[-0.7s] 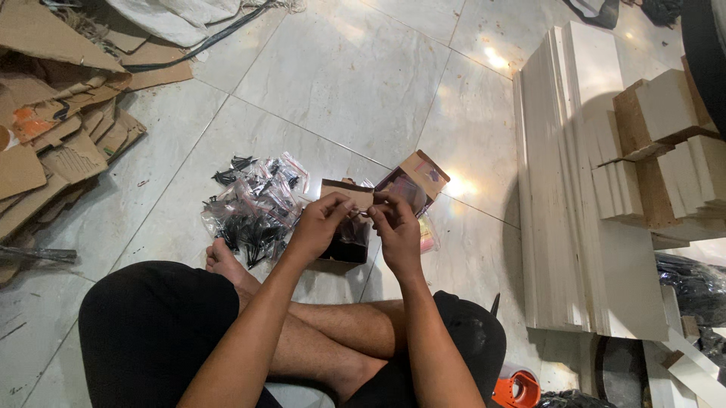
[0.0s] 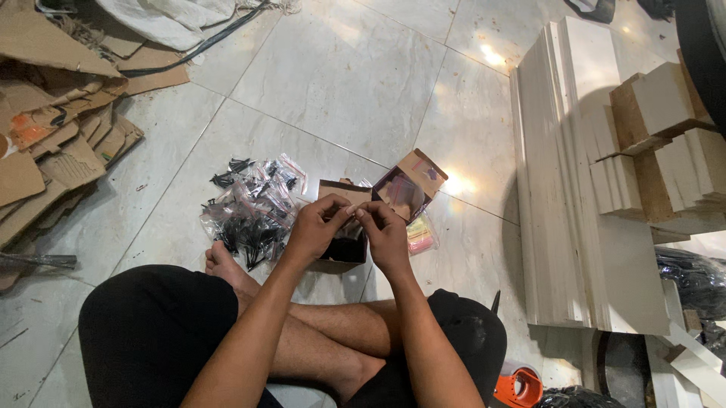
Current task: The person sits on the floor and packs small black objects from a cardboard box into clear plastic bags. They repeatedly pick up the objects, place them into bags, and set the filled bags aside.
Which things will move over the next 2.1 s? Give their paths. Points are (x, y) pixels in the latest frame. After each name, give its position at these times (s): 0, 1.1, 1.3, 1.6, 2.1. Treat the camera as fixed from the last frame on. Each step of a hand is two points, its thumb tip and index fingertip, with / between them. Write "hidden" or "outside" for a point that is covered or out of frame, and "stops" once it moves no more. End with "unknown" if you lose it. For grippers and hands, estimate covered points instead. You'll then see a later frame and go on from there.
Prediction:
small clear plastic bag of black screws: (352, 224) (353, 216) (352, 209) stops
left hand: (351, 207)/(354, 207) (350, 207)/(350, 200) (341, 197)/(345, 196) (336, 195)/(341, 183) (338, 194)/(347, 184)
right hand: (360, 210)/(358, 210) (366, 204)/(366, 198) (366, 205)/(366, 199) (362, 208)/(360, 202) (371, 205)/(382, 194)

